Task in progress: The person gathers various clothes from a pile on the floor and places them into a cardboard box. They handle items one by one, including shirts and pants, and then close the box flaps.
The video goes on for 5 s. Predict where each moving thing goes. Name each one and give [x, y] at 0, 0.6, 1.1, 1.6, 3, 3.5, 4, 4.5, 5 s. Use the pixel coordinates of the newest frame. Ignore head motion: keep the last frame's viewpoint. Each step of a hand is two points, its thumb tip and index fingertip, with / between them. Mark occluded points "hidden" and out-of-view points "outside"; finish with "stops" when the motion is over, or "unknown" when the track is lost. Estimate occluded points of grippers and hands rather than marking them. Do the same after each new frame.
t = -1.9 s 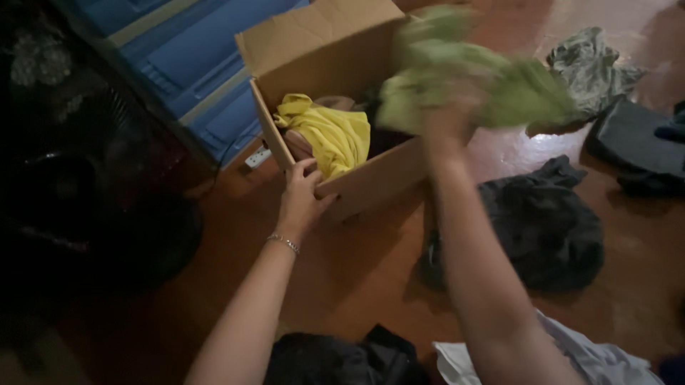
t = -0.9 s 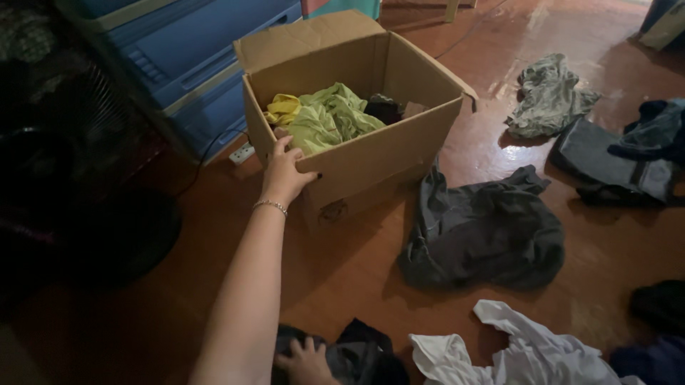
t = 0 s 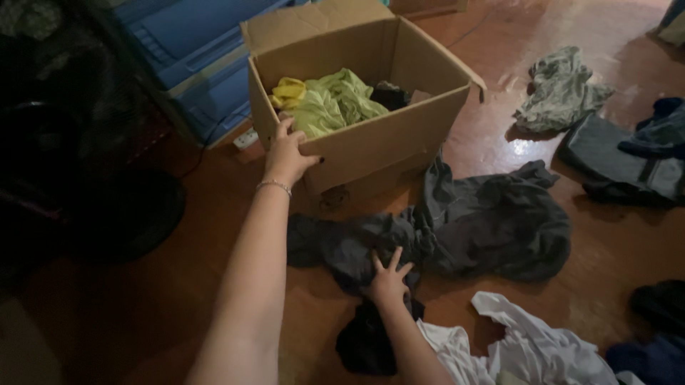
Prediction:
open cardboard box: [356, 105] [356, 105] [356, 105] [356, 105] [349, 108] [347, 103] [349, 126] [345, 119] [342, 119]
dark gray garment: [353, 246] [448, 235] [501, 31] [360, 88] [351, 108] stops
small black garment: [369, 342] [369, 342] [369, 342] [369, 342] [376, 338] [382, 326] [561, 85] [402, 122] [402, 122]
left hand: [319, 161]/[305, 144] [324, 162]/[312, 144] [325, 164]/[313, 145] [322, 164]/[310, 153] [314, 160]/[319, 141] [316, 164]/[318, 141] [347, 177]/[332, 162] [338, 175]/[323, 163] [334, 168]/[322, 157]
right hand: [360, 285]/[373, 247] [497, 241]/[489, 219] [416, 63]/[423, 32] [373, 125]/[380, 125] [363, 375]/[362, 308] [386, 338]/[372, 310] [546, 112]/[594, 84] [409, 162]/[419, 138] [430, 240]/[465, 207]

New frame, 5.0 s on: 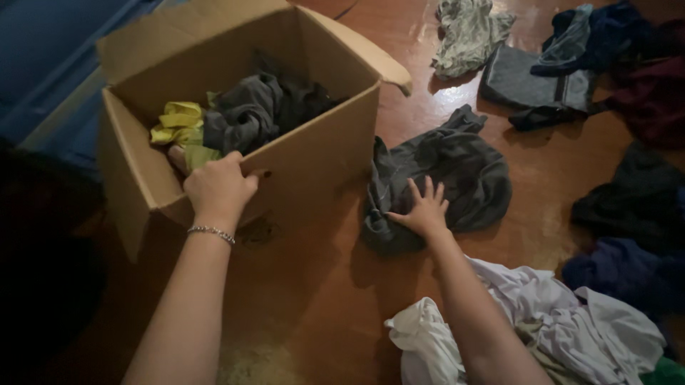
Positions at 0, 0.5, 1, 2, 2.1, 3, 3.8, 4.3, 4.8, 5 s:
open cardboard box: [244, 120] [242, 125] [245, 122] [252, 114] [252, 114] [252, 114] [252, 114] [312, 95] [312, 93] [321, 104]
large dark gray shirt: [441, 182] [440, 187] [435, 198] [471, 63] [409, 14] [275, 109] [258, 105] [323, 93] [341, 66] [341, 66]
left hand: [256, 176]/[239, 168] [262, 171]/[240, 163] [270, 170]/[248, 165] [283, 166]/[247, 123] [256, 141]/[198, 95] [280, 140]/[250, 135] [287, 162]/[250, 149] [345, 149]/[305, 138] [376, 109]/[333, 111] [366, 109]/[324, 113]
right hand: [383, 216]/[408, 172] [383, 231]/[393, 202] [373, 218]/[410, 192] [446, 56]/[492, 26] [364, 23]/outside [340, 139]/[363, 113] [303, 141]/[319, 133] [360, 124]/[374, 109] [451, 193]/[458, 153] [487, 257]/[494, 219]

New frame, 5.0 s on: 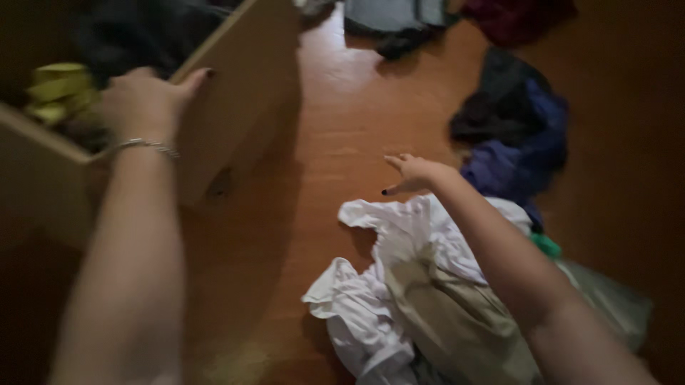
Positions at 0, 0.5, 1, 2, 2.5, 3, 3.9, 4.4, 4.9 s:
open cardboard box: [139, 86] [188, 72] [157, 70] stops
large dark gray shirt: [144, 32] [144, 32] [144, 32] [144, 32] [144, 32] [144, 32] [206, 80] [174, 34] [174, 34]
indigo blue garment: [516, 160] [516, 160] [486, 148] outside [90, 68] [101, 78] [125, 133] [90, 119] [90, 119]
left hand: [201, 78]/[153, 96] [185, 74]/[140, 102] [217, 110]/[204, 99] outside [145, 115]/[139, 124] [172, 124]/[128, 87] [188, 193]/[165, 163] [256, 100]/[212, 83] [392, 12]/[346, 25]
right hand: [386, 196]/[386, 157] [461, 191]/[482, 156] [408, 155]/[420, 141] outside [157, 105]/[168, 104] [174, 124]/[148, 74] [239, 151]/[226, 123] [302, 100]/[284, 87] outside

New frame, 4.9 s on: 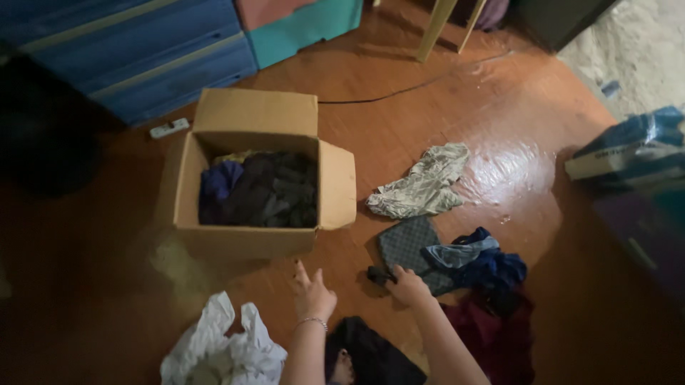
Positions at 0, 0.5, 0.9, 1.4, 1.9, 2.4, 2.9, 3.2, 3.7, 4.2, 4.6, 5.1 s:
black shorts: [369, 353] [369, 353] [369, 353] [321, 340] [261, 301] [276, 201] [293, 211] stops
checkered shoulder bag: [417, 255] [417, 255] [417, 255] [417, 255] [417, 255] [417, 255] [417, 255] [414, 267] [397, 275] [380, 277] [322, 320] [261, 318]
small light blue garment: [460, 251] [460, 251] [460, 251] [460, 251] [460, 251] [460, 251] [460, 251] [460, 251] [460, 251] [460, 251] [381, 277] [304, 282]
dark blue patterned garment: [495, 269] [495, 269] [495, 269] [495, 269] [495, 269] [495, 269] [495, 269] [495, 269] [495, 269] [495, 269] [414, 270] [328, 290]
maroon garment: [495, 334] [495, 334] [495, 334] [495, 334] [495, 334] [495, 334] [495, 334] [495, 334] hidden hidden hidden [380, 291]
left hand: [329, 291]/[318, 268] outside/[244, 366] outside/[312, 366] [304, 340]/[297, 318] [238, 277]/[220, 271] [304, 241]/[283, 224] [354, 250]/[348, 241] [389, 270]/[370, 255] [363, 260]/[342, 256] [341, 259]/[329, 249] [271, 288]/[267, 285] [232, 319]/[217, 313]
right hand: [382, 280]/[390, 260] [341, 320]/[349, 286] [355, 368]/[348, 319] [329, 342]/[316, 335] [263, 294]/[237, 273] [285, 203]/[286, 191] [385, 219]/[376, 194] [410, 239]/[422, 205] [389, 248]/[380, 224] [406, 296]/[386, 281] [353, 310]/[328, 305] [255, 276]/[239, 267]

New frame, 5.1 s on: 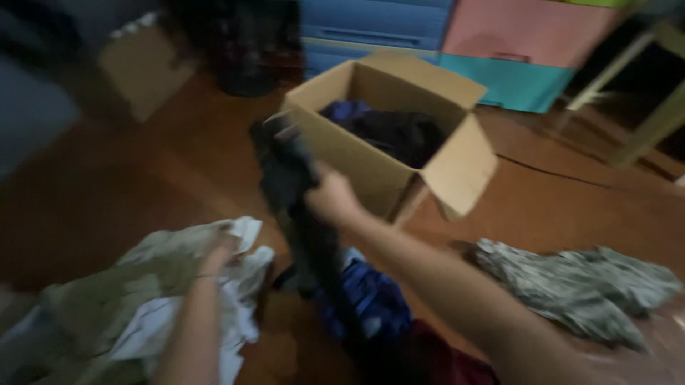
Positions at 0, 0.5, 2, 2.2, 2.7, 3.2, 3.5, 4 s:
checkered shoulder bag: [291, 198] [333, 146] [383, 120] [385, 120] [384, 119] [380, 123] [381, 116] [378, 117]
small light blue garment: [351, 260] [314, 230] stops
dark blue patterned garment: [369, 303] [381, 274] stops
maroon garment: [444, 358] [394, 314] stops
left hand: [253, 226]/[245, 215] [373, 258]/[375, 249] [264, 245]/[251, 230] [267, 242]/[256, 226] [272, 243]/[260, 227] [382, 184]/[390, 173] [405, 163]/[400, 134] [404, 165]/[394, 129]
right hand: [314, 191]/[308, 169] [371, 143]/[365, 128] [355, 201]/[325, 188] [347, 184]/[341, 182] [437, 111]/[454, 100] [406, 153]/[421, 134] [408, 133]/[406, 99] [394, 125]/[397, 126]

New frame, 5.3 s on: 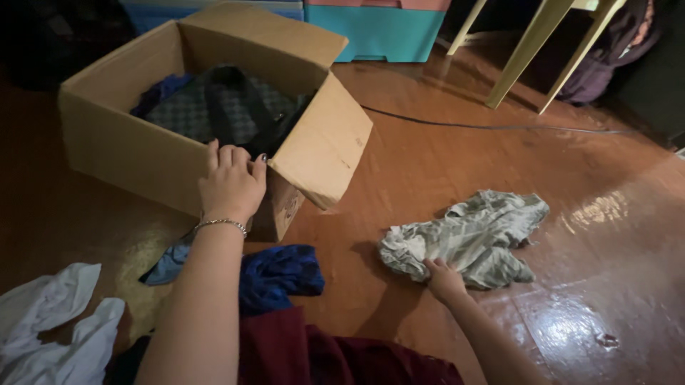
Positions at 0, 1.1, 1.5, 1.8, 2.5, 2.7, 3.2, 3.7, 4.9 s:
pale gray patterned garment: [469, 240] [393, 255] [403, 265] [405, 258] [223, 96] [221, 110] [224, 111] [213, 107] [225, 116]
left hand: [262, 158]/[249, 160] [262, 159]/[245, 158] [263, 160]/[246, 159] [266, 159]/[249, 159] [271, 164]/[254, 157] [275, 163]/[257, 155] [280, 162]/[259, 152] [274, 167]/[250, 155] [69, 330]/[58, 318]
right hand: [427, 273]/[419, 254] [379, 233]/[384, 224] [398, 251]/[416, 238] [425, 245]/[437, 248] [235, 131]/[236, 100] [237, 152]/[235, 123] [276, 109]/[284, 86] [249, 135]/[262, 149] [214, 194]/[207, 162]

